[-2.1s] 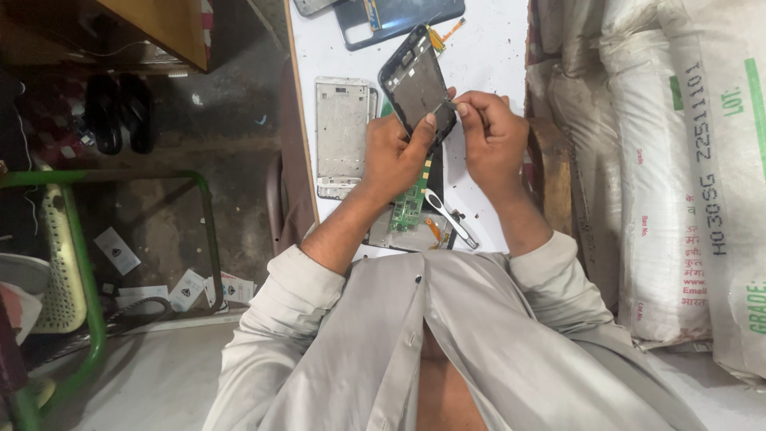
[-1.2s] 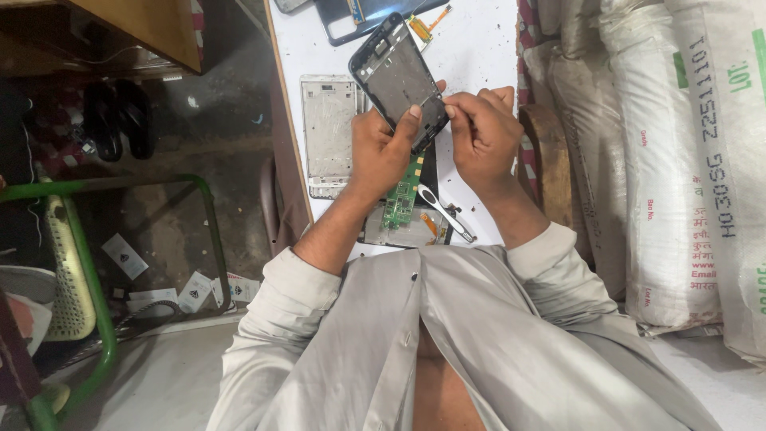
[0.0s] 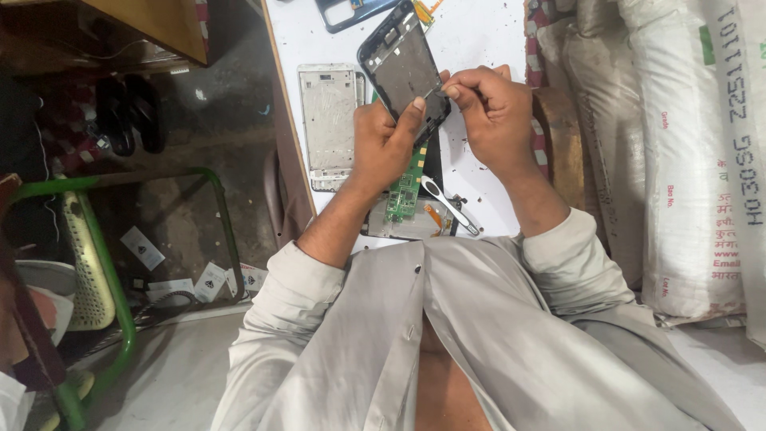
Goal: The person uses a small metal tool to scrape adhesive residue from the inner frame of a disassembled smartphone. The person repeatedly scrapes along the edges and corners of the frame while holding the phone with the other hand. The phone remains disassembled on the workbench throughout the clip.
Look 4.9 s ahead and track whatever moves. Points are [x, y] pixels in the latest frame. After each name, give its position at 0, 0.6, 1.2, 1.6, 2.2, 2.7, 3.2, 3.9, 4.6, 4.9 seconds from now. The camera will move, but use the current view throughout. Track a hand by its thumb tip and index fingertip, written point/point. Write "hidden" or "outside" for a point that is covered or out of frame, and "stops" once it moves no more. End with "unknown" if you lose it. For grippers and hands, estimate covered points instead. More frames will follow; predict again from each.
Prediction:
small metal scraping tool: [436, 90] [454, 78] [451, 92] [452, 87] [445, 81] [444, 79] [442, 82] [438, 83] [440, 87] [441, 89]
left hand: [420, 99]/[433, 94] [413, 93]/[426, 94] [416, 97]/[429, 79] [418, 97]/[434, 81] [418, 94]/[433, 70] [419, 92]/[432, 81] [419, 95]/[433, 76] [413, 95]/[428, 81] [418, 100]/[413, 122] [420, 101]/[414, 120]
right hand: [446, 85]/[448, 86] [465, 86]/[462, 80] [458, 90]/[456, 85] [458, 90]/[456, 85] [454, 88]/[454, 82] [457, 79]/[455, 76] [452, 86]/[451, 83] [449, 86]/[446, 82] [450, 90]/[449, 89] [450, 91]/[451, 87]

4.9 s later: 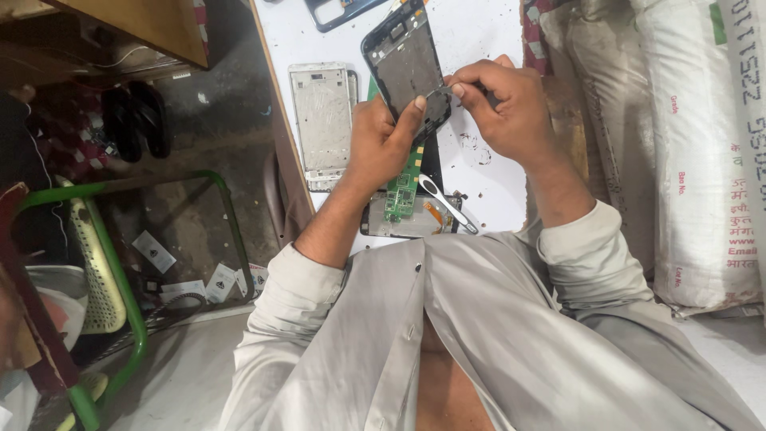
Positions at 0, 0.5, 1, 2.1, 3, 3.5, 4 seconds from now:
black smartphone inner frame: [406, 65] [408, 64] [395, 64] [396, 71] [384, 95] [391, 89] [393, 88]
small metal scraping tool: [442, 86] [442, 94] [454, 76] [438, 79] [444, 98] stops
left hand: [420, 99]/[415, 118] [422, 98]/[419, 109] [413, 90]/[421, 88] [422, 95]/[424, 102] [407, 105]/[420, 71] [418, 104]/[434, 79] [420, 106]/[437, 84]
right hand: [451, 87]/[452, 84] [449, 93]/[449, 91] [462, 80]/[458, 78] [441, 99]/[442, 84] [458, 95]/[455, 84] [455, 106]/[460, 106] [451, 109]/[459, 118]

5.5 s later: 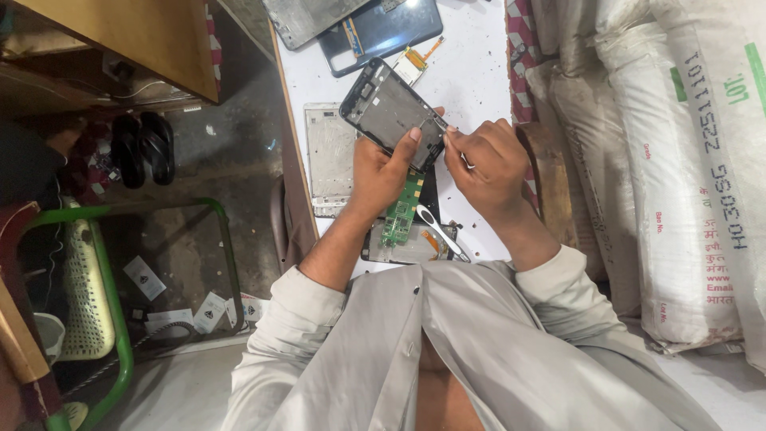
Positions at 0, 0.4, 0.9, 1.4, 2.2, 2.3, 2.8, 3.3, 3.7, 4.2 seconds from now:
black smartphone inner frame: [393, 113] [390, 113] [397, 116] [403, 119] [407, 123] [407, 122] [408, 121] [407, 118] [410, 119] [416, 123]
left hand: [419, 131]/[430, 115] [417, 130]/[429, 112] [417, 133]/[428, 124] [422, 135]/[431, 132] [417, 132]/[420, 136] [417, 132]/[418, 136] [419, 132]/[420, 133] [417, 129]/[418, 128] [419, 131]/[417, 137] [425, 138]/[420, 145]

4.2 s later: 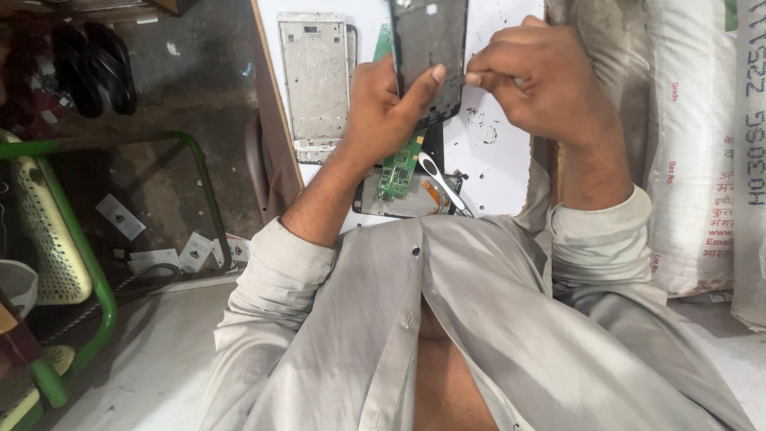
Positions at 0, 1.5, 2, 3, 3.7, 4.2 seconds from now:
black smartphone inner frame: [429, 50] [433, 44] [430, 40] [438, 44] [431, 40] [421, 34]
small metal scraping tool: [461, 78] [465, 78] [464, 73] [463, 75] [484, 70] [475, 82]
left hand: [439, 71]/[430, 81] [441, 66]/[428, 77] [439, 64]/[430, 73] [441, 68]/[430, 74] [441, 65]/[434, 61] [441, 63]/[435, 56]
right hand: [474, 82]/[479, 82] [483, 77]/[486, 79] [475, 80]/[487, 80] [485, 75]/[485, 80] [471, 89]/[480, 58] [480, 86]/[485, 82]

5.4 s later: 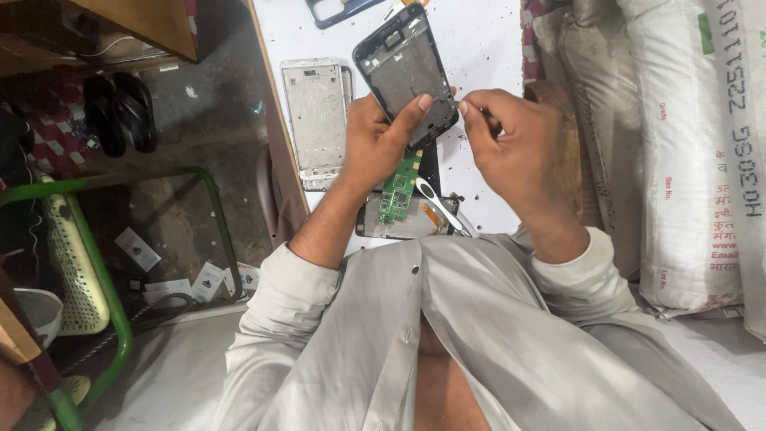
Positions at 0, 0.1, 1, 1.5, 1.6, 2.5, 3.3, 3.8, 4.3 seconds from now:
small metal scraping tool: [456, 102] [453, 101] [454, 105] [445, 91] [444, 90] [456, 96] [449, 99] [449, 101] [464, 102]
left hand: [428, 101]/[438, 92] [426, 101]/[434, 97] [422, 93]/[423, 109] [422, 91]/[430, 88] [420, 91]/[428, 89] [415, 89]/[416, 92] [420, 92]/[423, 98] [423, 101]/[429, 96] [419, 95]/[422, 94]
right hand: [465, 103]/[466, 104] [462, 102]/[462, 103] [451, 111]/[455, 114] [446, 102]/[450, 103] [449, 97]/[453, 99] [462, 107]/[465, 102] [451, 106]/[454, 104] [456, 104]/[461, 103] [466, 107]/[469, 101]

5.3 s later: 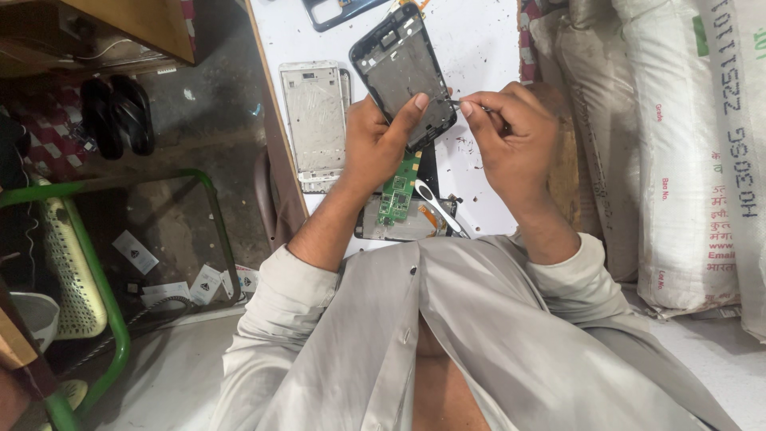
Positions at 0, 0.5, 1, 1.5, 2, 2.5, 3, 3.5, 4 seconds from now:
small metal scraping tool: [456, 101] [450, 104] [447, 98] [452, 101] [447, 98] [446, 105] [449, 109] [447, 106] [445, 113]
left hand: [421, 99]/[428, 97] [423, 103]/[428, 109] [424, 103]/[424, 108] [416, 97]/[422, 92] [420, 98]/[423, 99] [424, 108]/[425, 110] [419, 105]/[417, 114] [422, 106]/[420, 112] [425, 113]/[420, 123]

